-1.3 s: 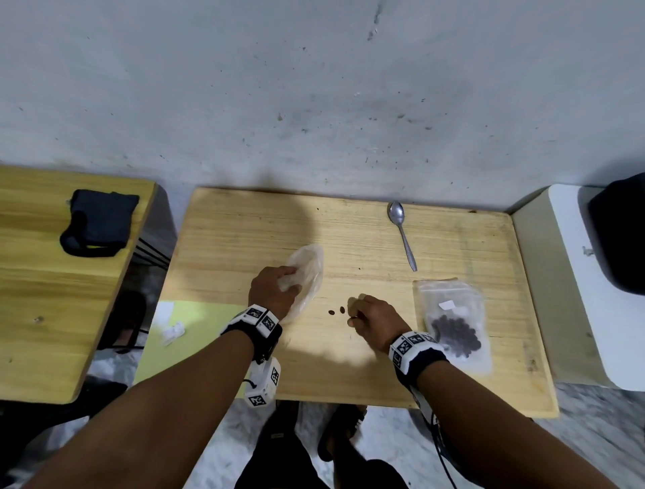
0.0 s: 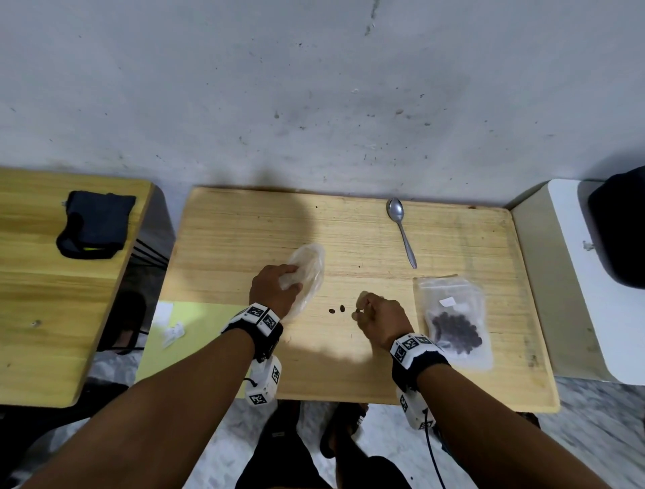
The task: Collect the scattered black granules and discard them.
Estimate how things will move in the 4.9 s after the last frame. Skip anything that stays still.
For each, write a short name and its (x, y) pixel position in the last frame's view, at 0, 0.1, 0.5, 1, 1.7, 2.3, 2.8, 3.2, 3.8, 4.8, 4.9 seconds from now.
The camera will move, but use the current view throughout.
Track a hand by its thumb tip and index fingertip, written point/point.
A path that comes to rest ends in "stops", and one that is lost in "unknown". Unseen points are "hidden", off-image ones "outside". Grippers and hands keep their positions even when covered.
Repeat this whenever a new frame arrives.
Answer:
clear plastic container: (304, 278) (305, 277) (313, 273) (326, 271) (326, 281) (316, 278) (307, 273) (305, 272) (295, 283) (317, 265) (328, 265)
left hand: (301, 283)/(295, 268) (301, 282)/(297, 267) (309, 280)/(304, 265) (320, 279)/(317, 263) (322, 288)/(317, 272) (312, 284)/(308, 269) (301, 280)/(298, 265) (299, 279)/(295, 264) (290, 292)/(286, 276) (311, 272)/(312, 258) (321, 271)/(324, 256)
right hand: (360, 312)/(359, 310) (362, 314)/(359, 311) (355, 317)/(364, 317) (394, 311)/(401, 323) (379, 321)/(377, 320) (378, 319)/(375, 320) (340, 312)/(343, 309) (367, 309)/(363, 315) (331, 314)/(333, 312) (340, 304)/(362, 310) (348, 308)/(370, 312)

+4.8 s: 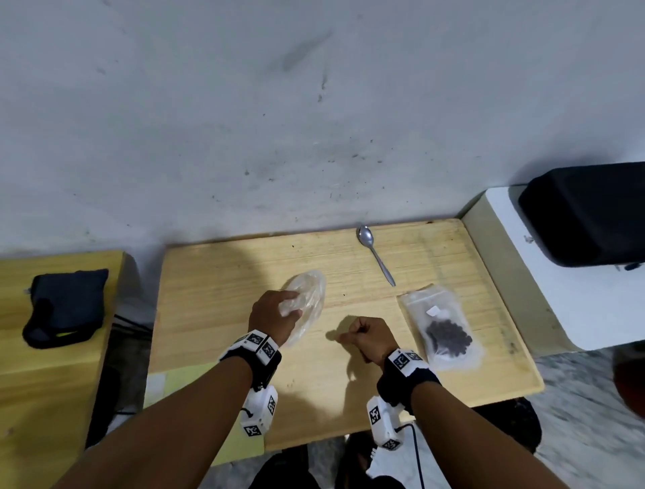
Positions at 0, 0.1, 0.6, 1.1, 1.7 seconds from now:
clear plastic container: (305, 302) (315, 300) (478, 323) (625, 442) (556, 426)
left hand: (301, 311)/(299, 296) (310, 308)/(310, 293) (465, 329)/(470, 312) (624, 449)/(612, 423) (556, 427)/(551, 414)
right hand: (335, 335)/(356, 336) (343, 337)/(364, 337) (491, 356)/(512, 365) (627, 480)/outside (559, 455)/(564, 454)

